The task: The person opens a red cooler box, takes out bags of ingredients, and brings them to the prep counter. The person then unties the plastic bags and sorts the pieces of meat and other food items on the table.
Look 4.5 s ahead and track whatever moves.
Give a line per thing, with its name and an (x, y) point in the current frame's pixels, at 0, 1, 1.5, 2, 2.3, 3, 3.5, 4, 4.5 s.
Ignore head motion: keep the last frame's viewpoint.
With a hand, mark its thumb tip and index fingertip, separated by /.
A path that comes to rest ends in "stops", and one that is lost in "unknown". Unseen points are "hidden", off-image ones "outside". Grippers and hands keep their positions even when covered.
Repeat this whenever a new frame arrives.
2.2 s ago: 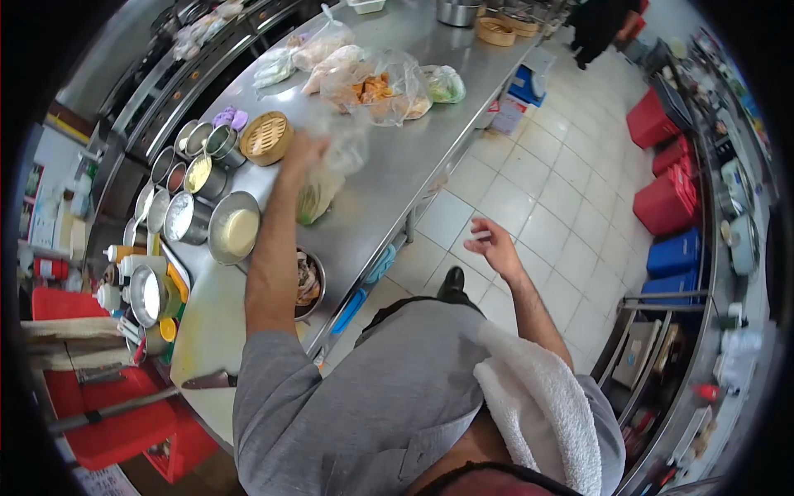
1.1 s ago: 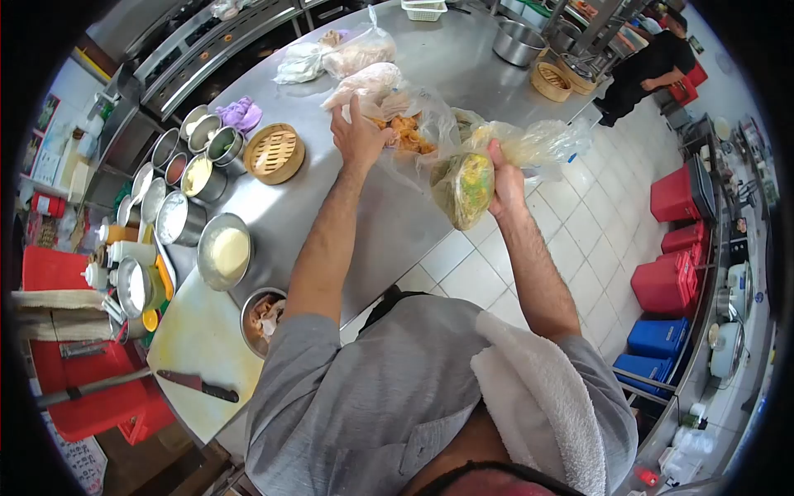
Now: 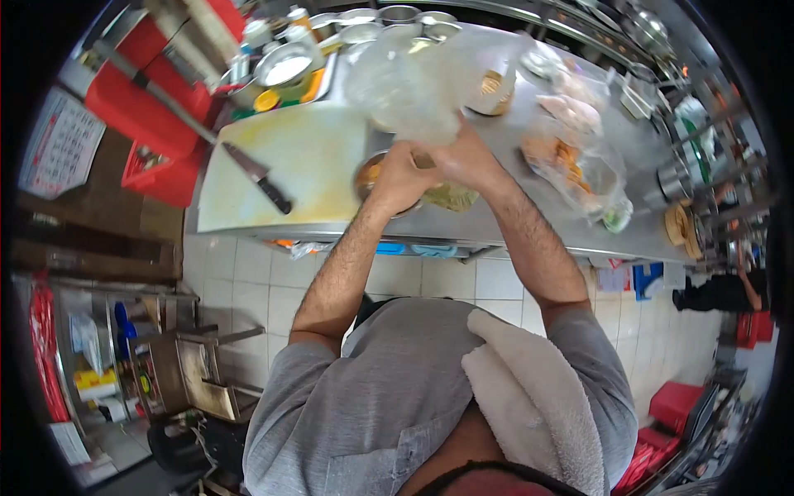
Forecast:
clear plastic bag of yellow-green vegetables: (440, 167) (154, 233) (128, 143) (167, 101) stops
left hand: (447, 171)/(433, 140) (132, 229)/(140, 220) (117, 142)/(121, 140) (158, 92)/(159, 93) (119, 110)/(116, 113) (165, 145)/(162, 128) (334, 70)/(332, 47) (483, 118)/(473, 94) (556, 216)/(562, 196)
right hand: (409, 131)/(416, 109) (149, 223)/(150, 216) (138, 188)/(144, 184) (168, 202)/(180, 202) (181, 248)/(194, 248) (283, 301)/(300, 296) (508, 298)/(522, 299) (623, 198)/(639, 207) (614, 225)/(622, 222)

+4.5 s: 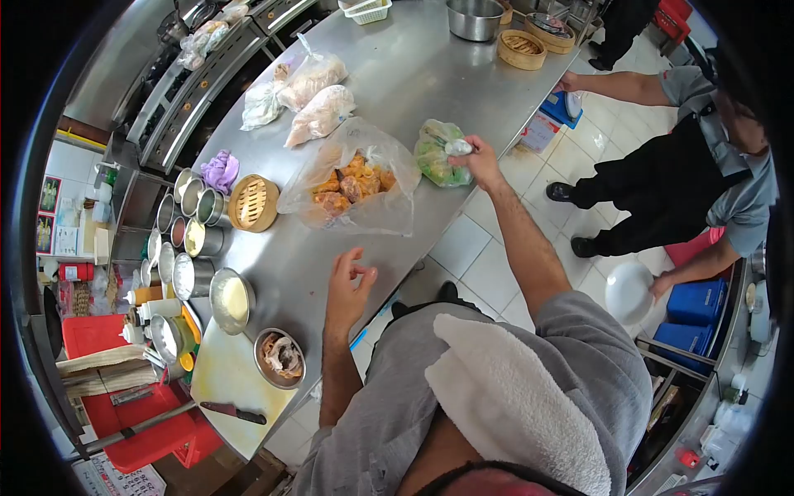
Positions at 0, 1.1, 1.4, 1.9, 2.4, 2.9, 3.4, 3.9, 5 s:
knotted plastic bag of green vegetables: (442, 155) (313, 308) (317, 284) (324, 311) (329, 267) (342, 256) stops
left hand: (370, 271)/(357, 248) (319, 337)/(297, 303) (293, 396)/(270, 362) (258, 422)/(244, 406) (265, 397)/(249, 377) (240, 481)/(231, 474) (207, 490)/(201, 486) (157, 426)/(160, 428) (141, 394)/(141, 390)
right hand: (450, 163)/(457, 146) (349, 311)/(322, 262) (343, 294)/(336, 253) (333, 311)/(336, 287) (341, 269)/(341, 238) (227, 380)/(220, 365) (181, 441)/(172, 437) (175, 445)/(170, 440) (189, 441)/(193, 432)

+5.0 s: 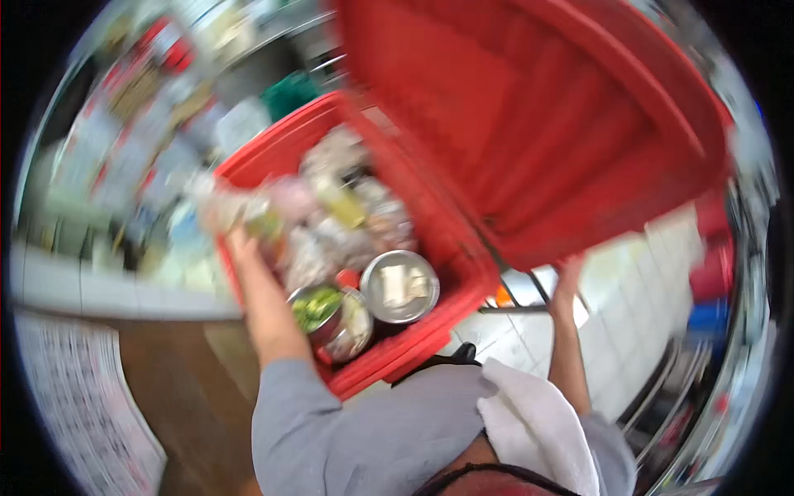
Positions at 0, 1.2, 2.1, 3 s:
knotted plastic bag of green vegetables: (662, 161) (662, 161) (662, 164) (678, 143)
clear plastic bag of orange marinated meat: (666, 137) (666, 137) (666, 137) (695, 129)
left hand: (253, 202)/(250, 199) (700, 206)/(697, 187) (669, 160)/(664, 152) (681, 131)/(679, 130)
right hand: (570, 257)/(575, 242) (683, 284)/(690, 275) (680, 160)/(686, 141) (694, 124)/(695, 123)

